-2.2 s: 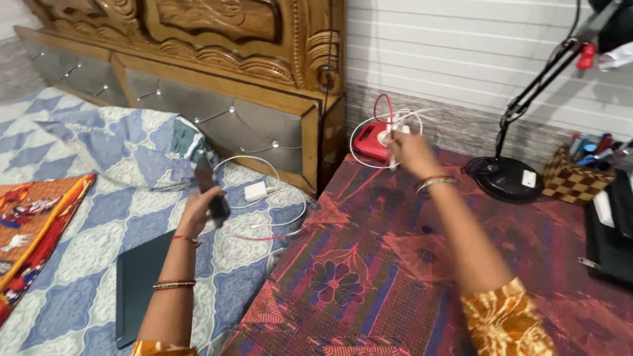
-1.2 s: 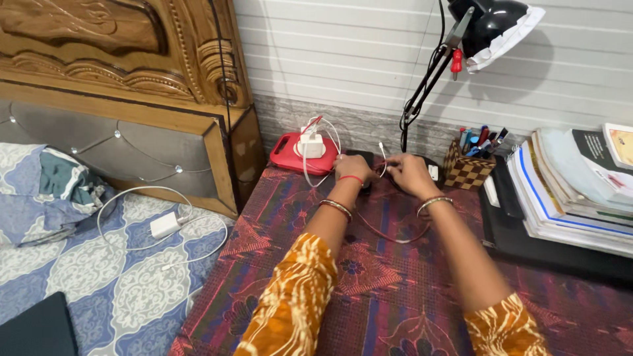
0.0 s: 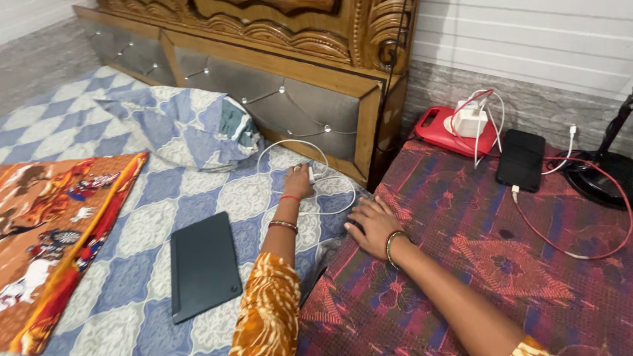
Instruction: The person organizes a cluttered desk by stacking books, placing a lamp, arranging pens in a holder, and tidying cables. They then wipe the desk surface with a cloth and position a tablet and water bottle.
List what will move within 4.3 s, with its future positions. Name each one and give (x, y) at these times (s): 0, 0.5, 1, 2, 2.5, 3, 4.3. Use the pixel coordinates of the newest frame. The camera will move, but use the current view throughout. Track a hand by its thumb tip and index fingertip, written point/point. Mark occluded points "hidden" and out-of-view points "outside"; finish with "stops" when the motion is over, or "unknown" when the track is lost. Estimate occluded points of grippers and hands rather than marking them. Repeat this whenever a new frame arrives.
white charger with white cable: (310, 174) (309, 189) (381, 201) (555, 165) (502, 128) (512, 150) (514, 144)
red charging cable: (591, 257) (591, 257) (591, 257) (591, 257) (591, 257) (591, 257) (593, 112)
left hand: (309, 190)/(304, 165) (311, 200)/(310, 192) (377, 230)/(401, 218) (575, 165)/(586, 157) (512, 128)/(498, 126) (496, 142)/(500, 123) (536, 191)/(527, 149)
right hand: (348, 227)/(351, 217) (346, 224)/(351, 196) (387, 185)/(435, 133) (630, 209)/(620, 210) (571, 153)/(569, 156) (548, 225)/(575, 205) (532, 151)/(533, 145)

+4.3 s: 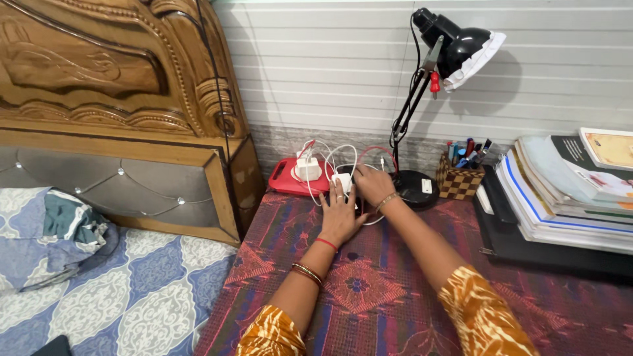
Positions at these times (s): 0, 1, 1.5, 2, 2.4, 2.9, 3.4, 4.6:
tablet with dark folding cover: (47, 348) (47, 348) (47, 348) (47, 348) (47, 348) outside outside (396, 315)
left hand: (368, 216)/(352, 184) (359, 211)/(358, 189) (367, 217)/(346, 180) (299, 299)/(289, 263) outside outside outside outside/(383, 311)
right hand: (361, 183)/(360, 178) (365, 190)/(362, 169) (375, 203)/(372, 185) (303, 292)/(297, 265) outside outside outside (425, 301)/(419, 290)

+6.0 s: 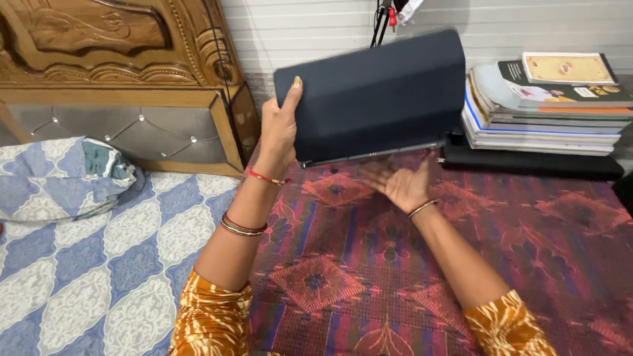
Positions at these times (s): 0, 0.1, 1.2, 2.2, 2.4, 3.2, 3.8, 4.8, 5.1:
tablet with dark folding cover: (371, 99) (379, 137) (383, 175) (387, 175) (387, 175) (389, 173) (365, 183) (370, 182) (370, 149)
left hand: (297, 84)/(309, 90) (309, 106)/(318, 112) (335, 213)/(328, 192) (340, 200)/(338, 169) (338, 190)/(342, 180) (348, 179)/(330, 171) (347, 149)/(371, 161) (365, 235)/(354, 216) (340, 165)/(331, 160)
right hand: (429, 150)/(379, 159) (438, 142)/(395, 145) (434, 150)/(427, 142) (434, 155)/(427, 149) (434, 154)/(428, 148) (433, 155)/(430, 144) (337, 215)/(347, 189) (403, 144)/(402, 148) (421, 131)/(416, 136)

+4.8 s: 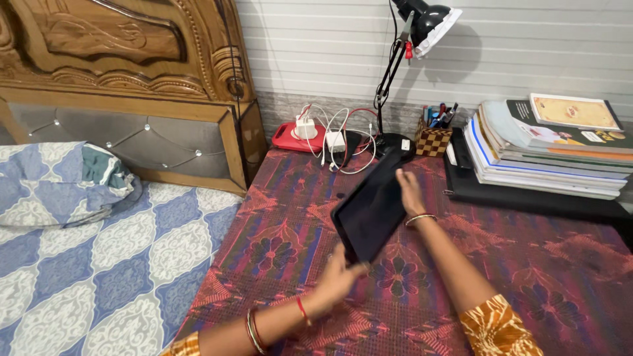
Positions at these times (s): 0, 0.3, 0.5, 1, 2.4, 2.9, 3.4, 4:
tablet with dark folding cover: (371, 208) (370, 174) (367, 165) (362, 159) hidden hidden hidden (360, 158)
pink cloth: hidden hidden hidden hidden outside outside outside (177, 257)
left hand: (366, 263)/(354, 242) (340, 188)/(330, 183) (334, 179)/(325, 169) (329, 180)/(321, 169) outside outside outside (47, 277)/outside
right hand: (402, 169)/(399, 174) (419, 157)/(413, 162) (414, 153)/(408, 159) (409, 160)/(406, 162) outside outside outside (202, 231)/(199, 221)

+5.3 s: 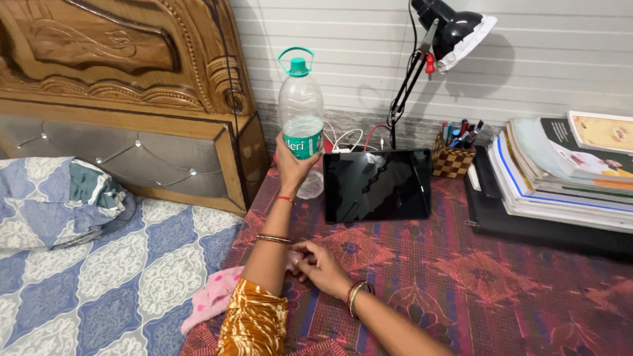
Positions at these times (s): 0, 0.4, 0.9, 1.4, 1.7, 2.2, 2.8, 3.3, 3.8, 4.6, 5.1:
tablet with dark folding cover: (378, 186) (378, 186) (378, 186) (378, 186) (375, 186) (369, 183) (370, 181) (366, 182) (365, 190) stops
pink cloth: (223, 292) (233, 281) (258, 276) (409, 192) (359, 172) (413, 156) (388, 163) (373, 210) (515, 278) (300, 325) outside
left hand: (319, 153)/(286, 129) (321, 160)/(288, 139) (278, 251)/(272, 240) (317, 211)/(312, 196) (333, 220)/(326, 191) (330, 221)/(321, 190) (329, 221)/(321, 190) (317, 208)/(317, 187) (288, 210)/(290, 204) (251, 330)/(247, 300) outside/(315, 336)
right hand: (295, 261)/(291, 250) (301, 259)/(296, 247) (307, 265)/(311, 237) (403, 182)/(428, 173) (361, 185)/(366, 179) (404, 162)/(417, 145) (387, 181)/(390, 173) (355, 224)/(353, 219) (494, 271)/(506, 261) (320, 331)/(313, 321) outside

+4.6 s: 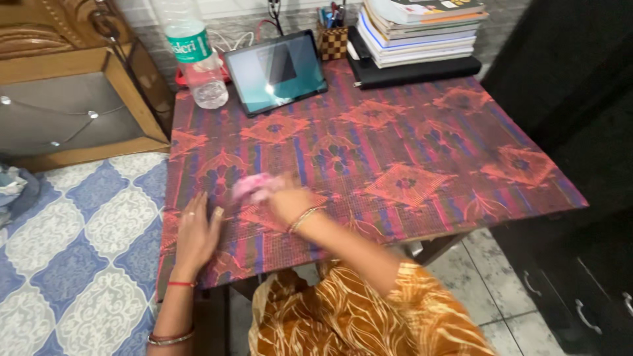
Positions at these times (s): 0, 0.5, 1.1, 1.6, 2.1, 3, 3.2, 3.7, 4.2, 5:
pink cloth: (253, 188) (380, 159) (497, 151) (479, 146) (294, 158) (181, 160) (222, 119) (238, 131) (434, 88) (415, 74)
left hand: (213, 207)/(201, 191) (280, 218)/(269, 196) (323, 207)/(306, 184) (333, 219)/(316, 193) (223, 222)/(205, 202) (175, 242)/(155, 216) (176, 239)/(154, 217) (236, 222)/(203, 204) (291, 190)/(279, 178) (366, 157)/(357, 130)
right hand: (273, 197)/(265, 194) (383, 182)/(382, 171) (494, 161)/(496, 153) (474, 183)/(483, 150) (280, 187)/(282, 181) (189, 159)/(184, 158) (215, 153)/(208, 139) (255, 155)/(250, 134) (420, 126)/(424, 101) (409, 87)/(406, 76)

